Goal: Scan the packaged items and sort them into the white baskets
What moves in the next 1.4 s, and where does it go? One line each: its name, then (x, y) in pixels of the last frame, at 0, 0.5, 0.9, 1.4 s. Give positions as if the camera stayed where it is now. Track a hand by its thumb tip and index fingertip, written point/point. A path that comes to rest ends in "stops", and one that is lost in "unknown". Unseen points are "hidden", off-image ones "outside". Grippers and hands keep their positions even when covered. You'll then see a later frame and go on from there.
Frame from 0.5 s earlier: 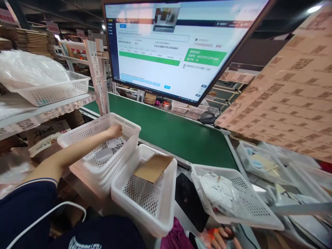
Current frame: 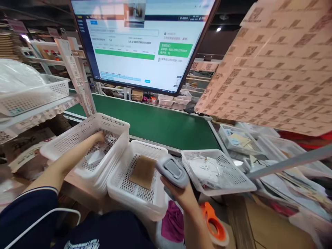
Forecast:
gray handheld barcode scanner: (172, 171) (138, 155) (144, 150) (151, 174)
small labeled packet: (108, 141) (120, 138) (132, 136) hidden
right hand: (161, 177)/(165, 176) (142, 165)/(141, 159) (147, 160)/(146, 153) (158, 184)/(155, 179)

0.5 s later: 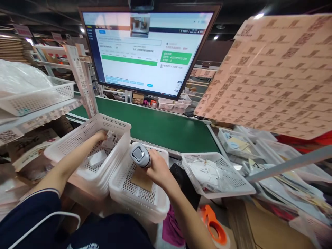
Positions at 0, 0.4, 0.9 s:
gray handheld barcode scanner: (141, 155) (146, 150) (153, 174)
small labeled packet: (122, 139) (134, 137) hidden
right hand: (144, 165)/(143, 159) (150, 160)/(148, 153) (159, 184)/(157, 179)

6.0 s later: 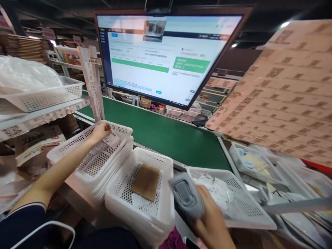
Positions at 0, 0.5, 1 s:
gray handheld barcode scanner: (187, 196) (151, 191) (161, 192)
clear packet with barcode label: (112, 139) (139, 165) (145, 168)
left hand: (111, 131)/(110, 131) (131, 137)/(134, 136) (111, 142)/(112, 141)
right hand: (187, 204)/(181, 190) (167, 207)/(156, 190) (174, 208)/(162, 191)

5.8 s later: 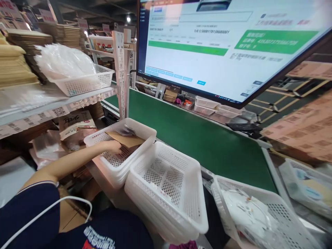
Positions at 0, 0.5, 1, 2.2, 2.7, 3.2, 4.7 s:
gray handheld barcode scanner: hidden hidden outside (208, 211) (202, 179) (230, 221) (199, 207)
small packet with white label: hidden hidden (148, 152) (162, 168) stops
clear pink eyelash box: hidden hidden hidden (128, 136) (166, 151) (174, 161) (174, 161)

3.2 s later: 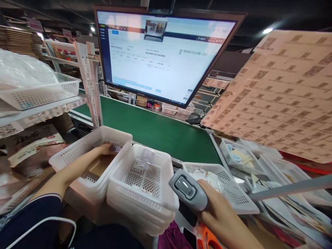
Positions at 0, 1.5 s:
gray handheld barcode scanner: (189, 191) (169, 189)
left hand: (116, 152)/(115, 144) (110, 146)/(105, 141)
right hand: (196, 204)/(194, 202) (183, 204)/(174, 196)

